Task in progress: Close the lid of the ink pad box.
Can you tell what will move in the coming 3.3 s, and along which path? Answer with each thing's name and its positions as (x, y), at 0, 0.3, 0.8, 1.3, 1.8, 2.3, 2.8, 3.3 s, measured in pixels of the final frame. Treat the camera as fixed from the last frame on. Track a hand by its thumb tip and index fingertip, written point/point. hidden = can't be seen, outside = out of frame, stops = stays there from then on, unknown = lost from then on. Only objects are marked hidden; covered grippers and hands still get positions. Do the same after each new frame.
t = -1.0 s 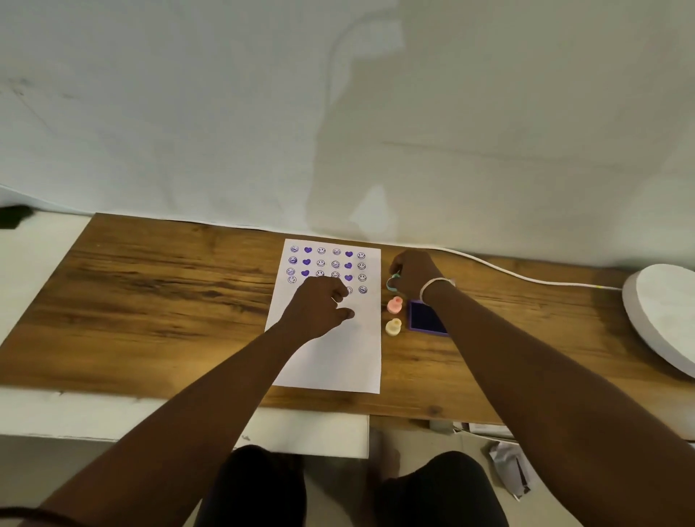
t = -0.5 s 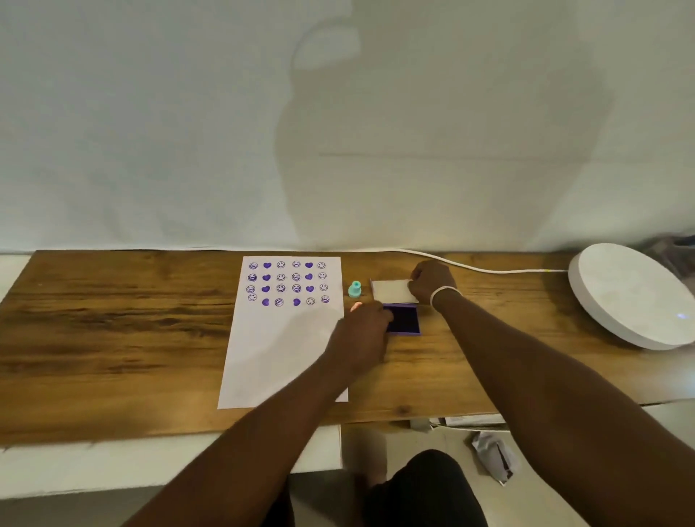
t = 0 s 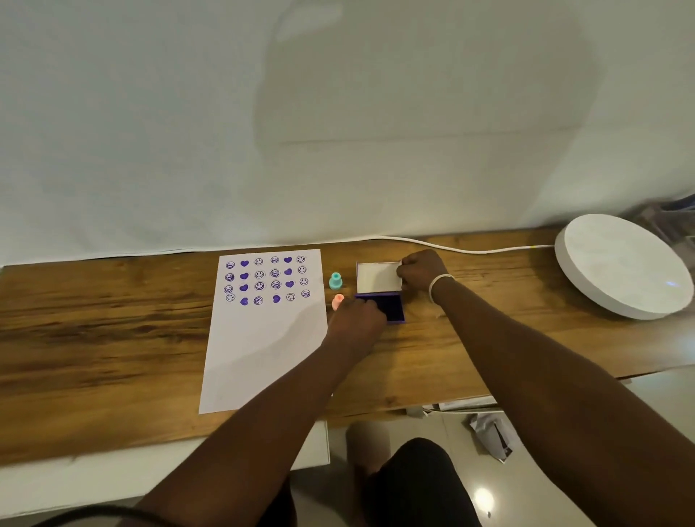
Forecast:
white ink pad lid: (379, 277) (393, 279) (384, 310) (387, 300) (384, 305) stops
left hand: (364, 335)/(370, 315) (374, 315)/(372, 300) (373, 332)/(371, 304) (373, 319)/(378, 283) (373, 324)/(376, 287) (371, 321)/(371, 299) stops
right hand: (402, 273)/(400, 275) (404, 278)/(402, 274) (402, 326)/(398, 306) (402, 319)/(399, 285) (398, 321)/(395, 286) (400, 323)/(395, 293) (393, 322)/(391, 293) (391, 326)/(392, 286)

